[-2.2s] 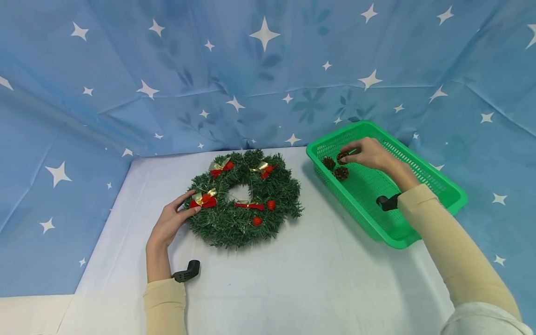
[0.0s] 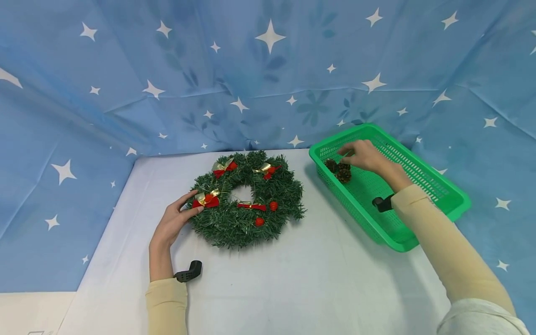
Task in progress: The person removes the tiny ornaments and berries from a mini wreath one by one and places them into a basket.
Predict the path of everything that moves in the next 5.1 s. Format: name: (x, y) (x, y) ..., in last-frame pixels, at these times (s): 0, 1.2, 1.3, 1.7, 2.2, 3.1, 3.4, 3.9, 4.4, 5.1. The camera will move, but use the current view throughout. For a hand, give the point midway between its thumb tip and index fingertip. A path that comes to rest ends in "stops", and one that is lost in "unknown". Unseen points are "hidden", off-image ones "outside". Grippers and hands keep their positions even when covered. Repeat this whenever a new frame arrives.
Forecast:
right hand: (345, 157) (322, 166) (319, 168) (311, 175) (299, 187) (279, 205) (277, 208) stops

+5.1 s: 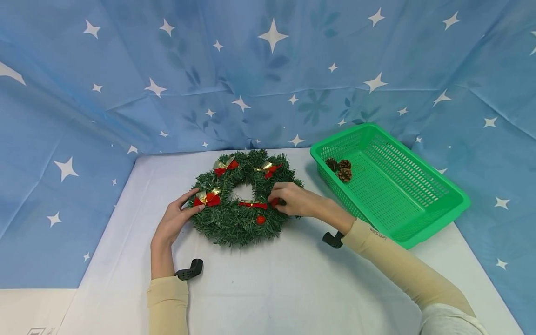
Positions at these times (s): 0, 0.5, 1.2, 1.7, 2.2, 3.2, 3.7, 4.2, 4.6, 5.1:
small red berry ornament: (276, 201) (278, 195) (286, 189) (295, 182) (307, 174) (332, 165) (343, 164) (351, 167) (356, 171) (358, 173)
right hand: (276, 207) (280, 201) (288, 193) (297, 187) (310, 178) (334, 167) (346, 167) (355, 168) (358, 171) (360, 174)

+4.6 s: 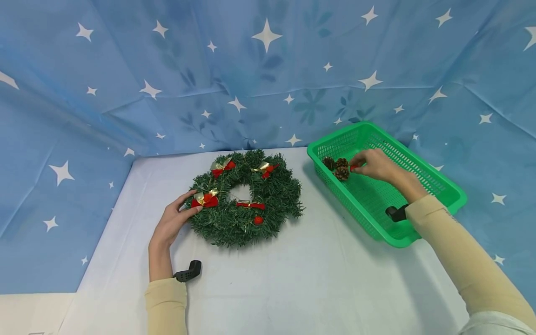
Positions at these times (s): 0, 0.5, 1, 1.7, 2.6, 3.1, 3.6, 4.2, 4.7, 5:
right hand: (355, 170) (357, 172) (355, 175) (355, 178) (349, 168) (341, 164) (332, 162) (317, 162) (306, 163) (298, 164)

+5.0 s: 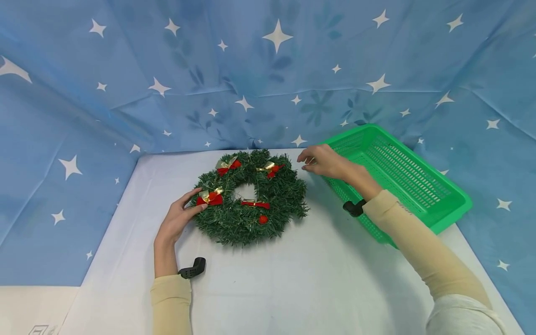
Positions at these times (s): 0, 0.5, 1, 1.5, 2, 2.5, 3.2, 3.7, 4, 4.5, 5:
small red berry ornament: (276, 169) (276, 169) (276, 169) (275, 168) (275, 168) (277, 167) (286, 166) (292, 166) (298, 165) (309, 162) (318, 161)
right hand: (305, 165) (294, 167) (286, 168) (279, 170) (278, 172) (279, 171) (288, 168) (294, 168) (300, 168) (311, 165) (319, 165)

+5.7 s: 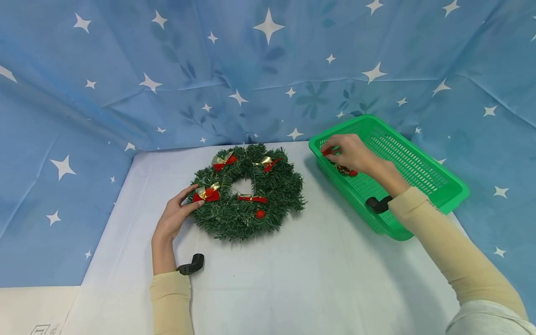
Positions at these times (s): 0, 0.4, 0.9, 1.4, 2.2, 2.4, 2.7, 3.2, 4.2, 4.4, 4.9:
small red berry ornament: (327, 151) (333, 152) (343, 153) (350, 156) (356, 162) (355, 164) (355, 166) stops
right hand: (329, 155) (337, 155) (345, 157) (353, 158) (359, 163) (359, 164) (359, 165) (358, 165) (353, 158) (350, 157) (345, 154)

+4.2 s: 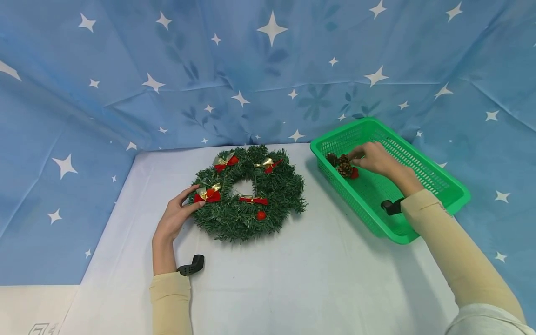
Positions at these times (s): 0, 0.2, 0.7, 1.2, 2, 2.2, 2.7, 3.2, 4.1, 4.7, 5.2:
right hand: (354, 160) (352, 159) (347, 156) (338, 160) (329, 168) (326, 171) (315, 180) (300, 192) (276, 209) (265, 217) (263, 220)

